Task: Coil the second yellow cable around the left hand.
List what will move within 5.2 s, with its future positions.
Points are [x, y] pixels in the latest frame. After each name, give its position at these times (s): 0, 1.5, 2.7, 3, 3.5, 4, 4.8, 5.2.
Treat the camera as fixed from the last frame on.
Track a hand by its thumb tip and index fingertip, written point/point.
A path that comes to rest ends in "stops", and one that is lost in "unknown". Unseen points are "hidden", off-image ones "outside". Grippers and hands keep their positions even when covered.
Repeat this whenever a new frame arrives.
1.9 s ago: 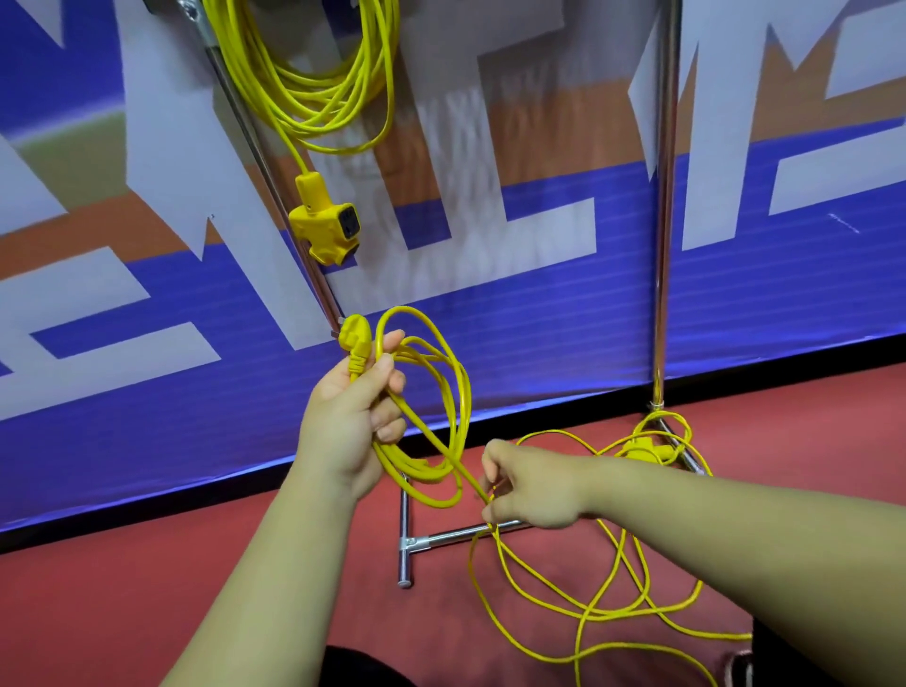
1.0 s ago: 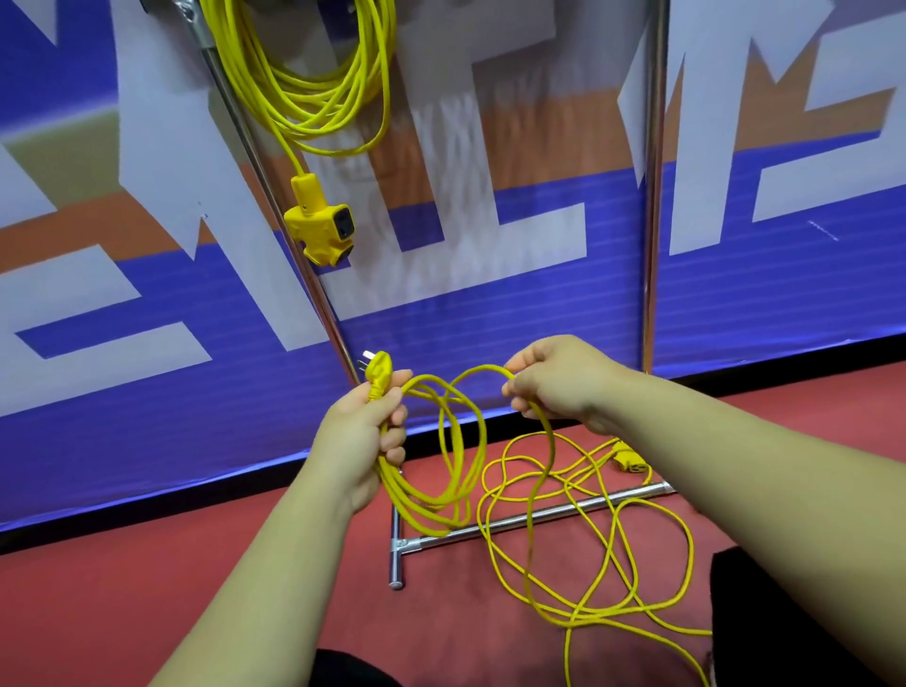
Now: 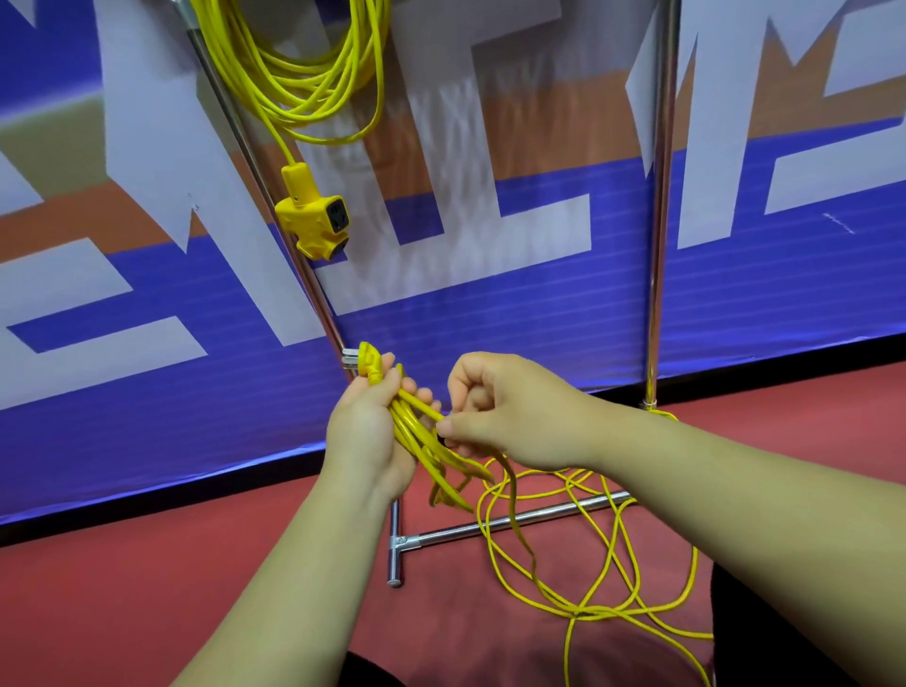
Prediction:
yellow extension cable: [439, 456] [402, 471] [417, 509] [429, 519] [443, 509] [455, 504] [398, 459] [380, 494]
left hand: [398, 369]/[399, 354] [352, 344]/[350, 366] [396, 383]/[405, 371] [437, 406]/[456, 389] [426, 380]/[431, 353] [430, 374]/[443, 361] [324, 361]/[322, 360] [349, 363]/[351, 350]
right hand: [439, 426]/[457, 410] [468, 389]/[473, 393] [517, 399]/[513, 395] [495, 355]/[489, 359] [476, 337]/[457, 341] [446, 383]/[472, 367] [463, 474]/[489, 482] [503, 433]/[534, 436]

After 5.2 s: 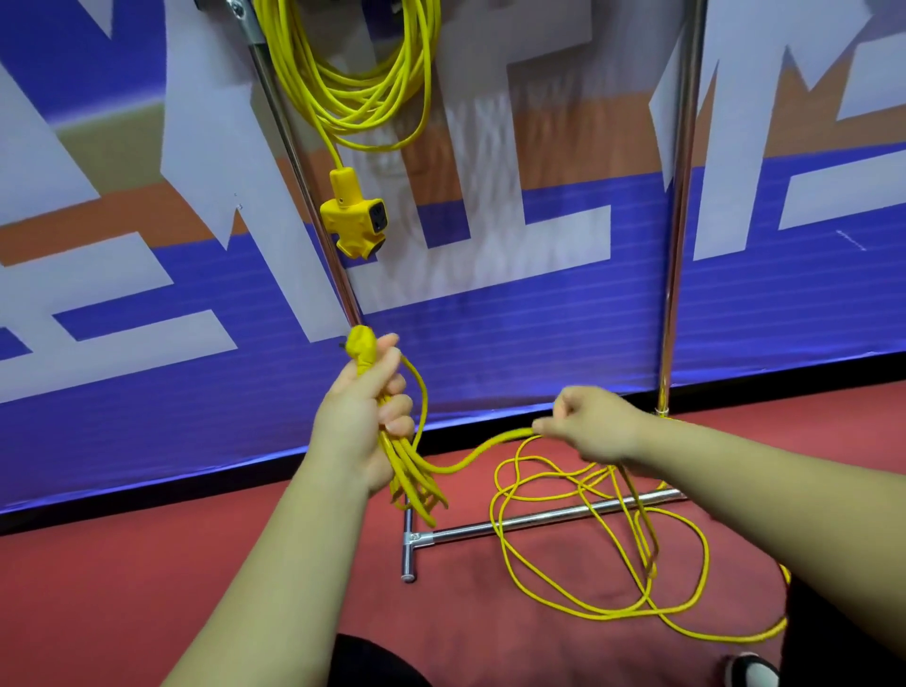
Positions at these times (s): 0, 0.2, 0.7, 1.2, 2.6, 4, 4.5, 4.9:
yellow extension cable: [418, 475] [451, 482] [462, 458] [393, 461] [498, 494] [484, 474] [506, 486] [484, 473]
left hand: [394, 350]/[395, 339] [465, 373]/[467, 357] [414, 328]/[424, 347] [358, 350]/[365, 349] [482, 357]/[506, 348] [472, 355]/[479, 344] [517, 382]/[526, 386] [499, 368]/[502, 384]
right hand: [530, 424]/[560, 427] [520, 364]/[524, 367] [523, 377]/[533, 379] [592, 370]/[583, 374] [516, 357]/[520, 345] [555, 445]/[582, 444] [537, 333]/[540, 325] [516, 330]/[522, 329]

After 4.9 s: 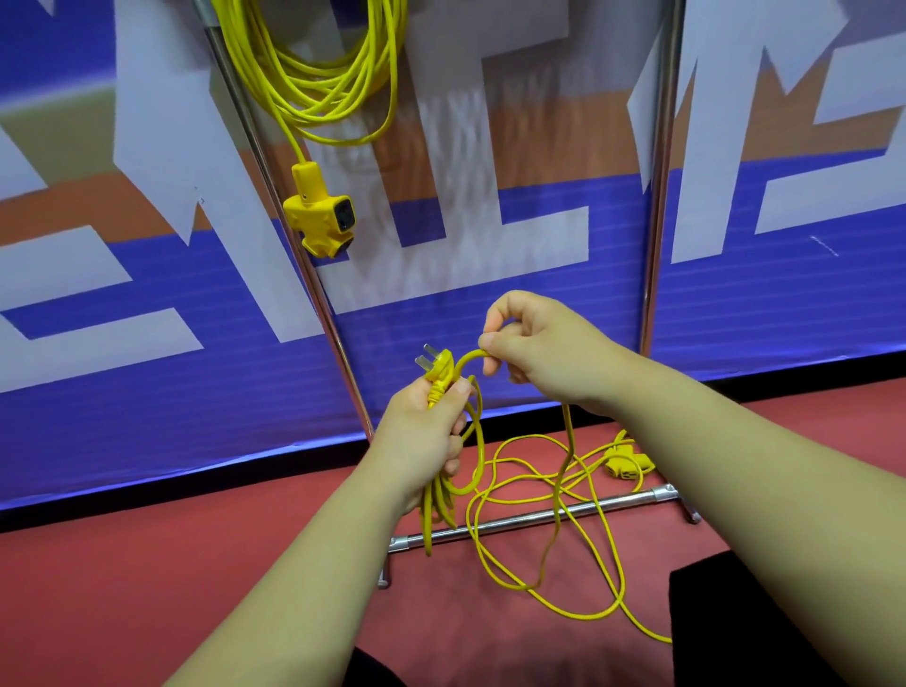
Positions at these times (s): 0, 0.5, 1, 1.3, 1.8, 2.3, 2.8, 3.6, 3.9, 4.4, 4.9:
yellow extension cable: [446, 489] [358, 450] [346, 500] [358, 502] [416, 477] [460, 509] [453, 516] [417, 456] [368, 458] [380, 472] [448, 518]
left hand: [464, 377]/[468, 393] [305, 348]/[306, 366] [302, 394]/[308, 410] [330, 400]/[334, 388] [372, 351]/[394, 334] [443, 380]/[475, 353] [457, 382]/[468, 342] [401, 354]/[383, 361] [318, 364]/[311, 353] [312, 354]/[322, 339] [440, 387]/[481, 402]
right hand: [481, 339]/[487, 337] [491, 377]/[489, 374] [569, 402]/[574, 411] [558, 346]/[559, 362] [586, 447]/[582, 451] [558, 316]/[549, 301] [498, 355]/[510, 343] [463, 435]/[485, 427] [484, 452]/[500, 464] [534, 476]/[587, 471] [478, 378]/[476, 389]

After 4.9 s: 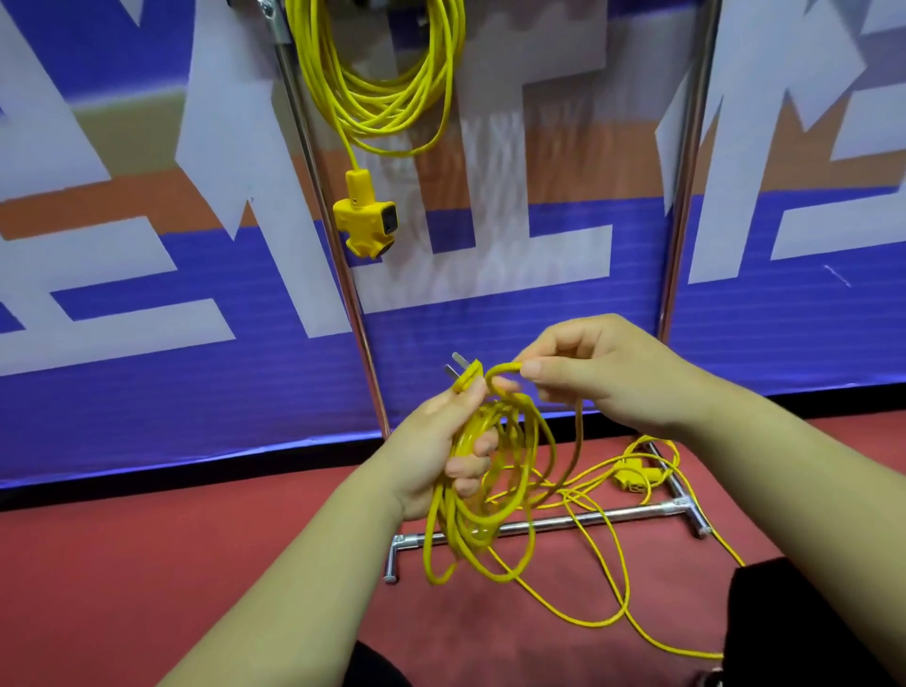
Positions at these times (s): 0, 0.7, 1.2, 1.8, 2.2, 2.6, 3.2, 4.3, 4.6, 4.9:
yellow extension cable: [488, 496] [396, 450] [461, 461] [493, 487] [475, 445] [416, 429] [459, 483] [483, 473] [441, 459] [367, 505]
left hand: [485, 377]/[518, 394] [355, 341]/[364, 340] [426, 335]/[447, 335] [468, 338]/[518, 349] [450, 357]/[442, 352] [354, 357]/[345, 355] [487, 381]/[493, 358] [493, 359]/[503, 381] [433, 358]/[439, 372] [327, 413]/[338, 424]
right hand: [523, 369]/[520, 379] [605, 377]/[605, 384] [615, 374]/[602, 374] [534, 374]/[521, 370] [517, 399]/[524, 390] [524, 463]/[554, 488] [530, 372]/[535, 384] [530, 351]/[533, 350] [533, 382]/[531, 378] [603, 403]/[610, 403]

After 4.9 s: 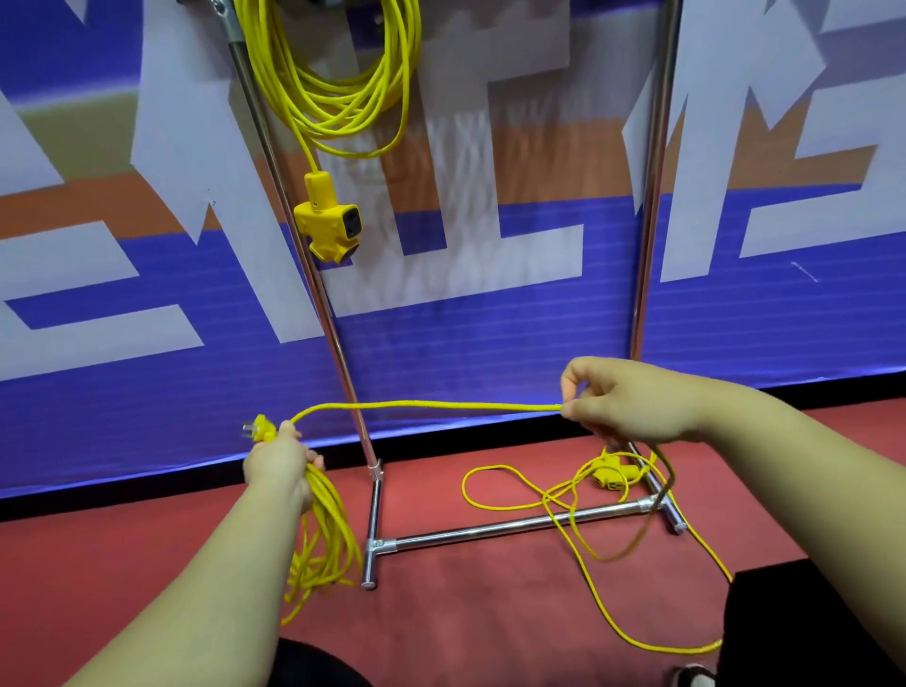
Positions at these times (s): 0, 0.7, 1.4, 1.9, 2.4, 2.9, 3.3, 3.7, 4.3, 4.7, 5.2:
yellow extension cable: [328, 517] [392, 455] [442, 480] [420, 459] [353, 436] [384, 480] [437, 503] [396, 444] [355, 478] [391, 448] [447, 494]
left hand: [293, 421]/[303, 433] [366, 345]/[380, 330] [397, 338]/[435, 328] [390, 363]/[393, 342] [273, 366]/[266, 352] [399, 375]/[404, 355] [458, 393]/[462, 405] [346, 320]/[355, 336] [337, 376]/[333, 359] [359, 333]/[366, 314] [432, 352]/[458, 328]
right hand: [564, 408]/[571, 408] [623, 413]/[612, 427] [493, 354]/[475, 350] [471, 423]/[442, 419] [500, 450]/[481, 453] [508, 386]/[514, 397] [473, 366]/[472, 360] [525, 471]/[521, 468] [549, 362]/[546, 367] [545, 417]/[545, 421] [511, 358]/[501, 346]

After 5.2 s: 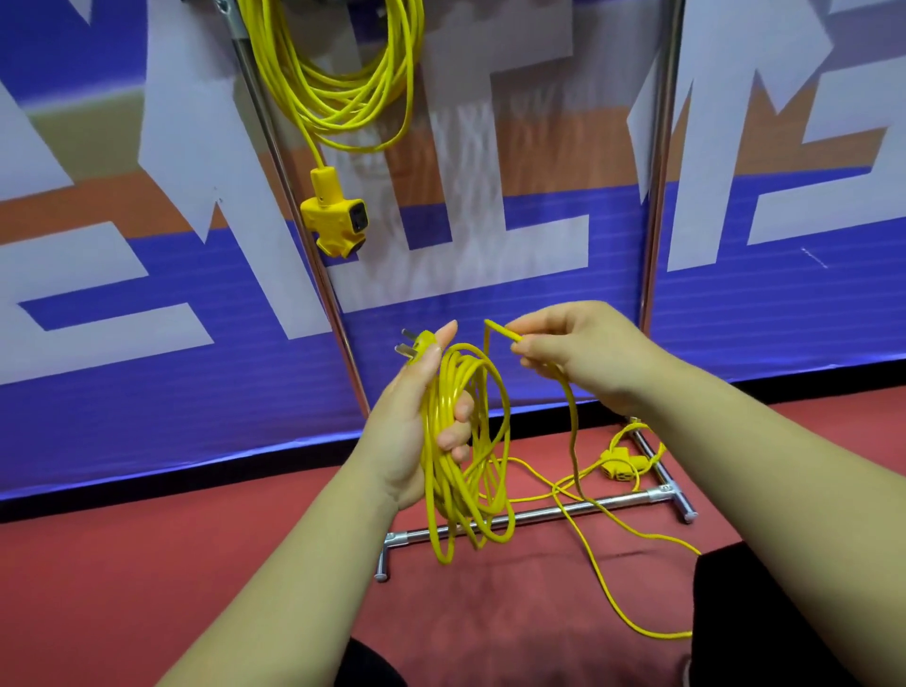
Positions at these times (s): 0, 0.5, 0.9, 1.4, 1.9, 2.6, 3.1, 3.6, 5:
yellow extension cable: [460, 482] [463, 466] [441, 445] [394, 421] [401, 441] [436, 483] [458, 490] [423, 448] [466, 484]
left hand: [443, 341]/[468, 318] [428, 334]/[480, 355] [438, 355]/[416, 350] [331, 351]/[320, 349] [373, 343]/[372, 331] [467, 390]/[473, 376] [476, 380]/[475, 394] [390, 335]/[394, 348] [490, 397]/[489, 385]
right hand: [521, 347]/[510, 335] [487, 382]/[481, 372] [485, 409]/[498, 393] [494, 485]/[525, 484] [517, 395]/[534, 402] [482, 371]/[482, 360] [496, 349]/[518, 351] [535, 441]/[527, 436] [511, 320]/[524, 312]

